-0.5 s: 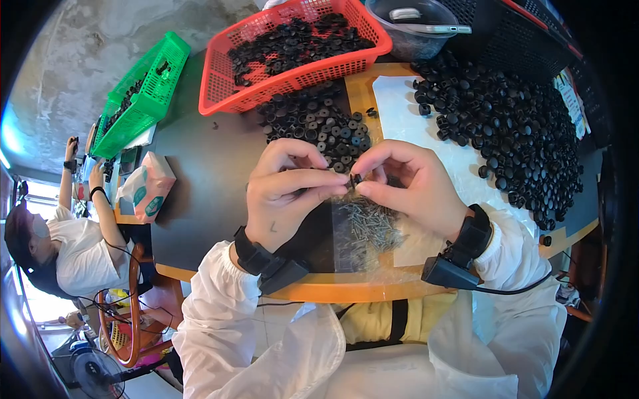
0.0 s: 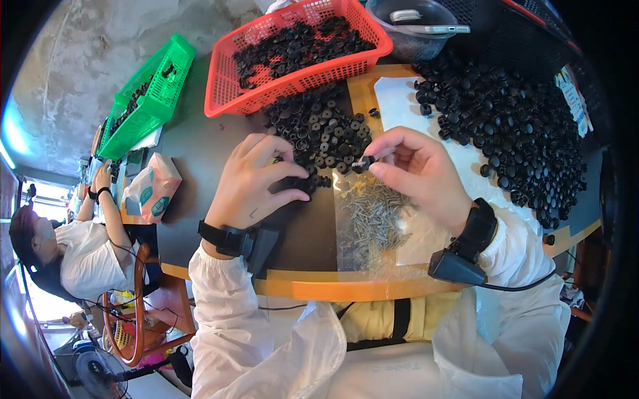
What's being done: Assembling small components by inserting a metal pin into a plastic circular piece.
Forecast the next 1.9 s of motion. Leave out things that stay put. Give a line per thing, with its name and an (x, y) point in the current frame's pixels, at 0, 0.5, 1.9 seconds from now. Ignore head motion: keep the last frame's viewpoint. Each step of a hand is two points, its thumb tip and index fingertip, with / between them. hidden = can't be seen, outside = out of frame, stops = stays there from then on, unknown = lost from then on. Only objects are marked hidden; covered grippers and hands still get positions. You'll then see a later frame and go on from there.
black plastic piece with metal pin: (365, 163) (359, 181) (360, 185)
black round plastic disc: hidden (338, 175) (348, 185)
left hand: (302, 197)/(300, 177) (331, 187)/(339, 163) (345, 199)/(348, 172)
right hand: (375, 170)/(371, 154) (366, 193)/(361, 173) (365, 194)/(366, 176)

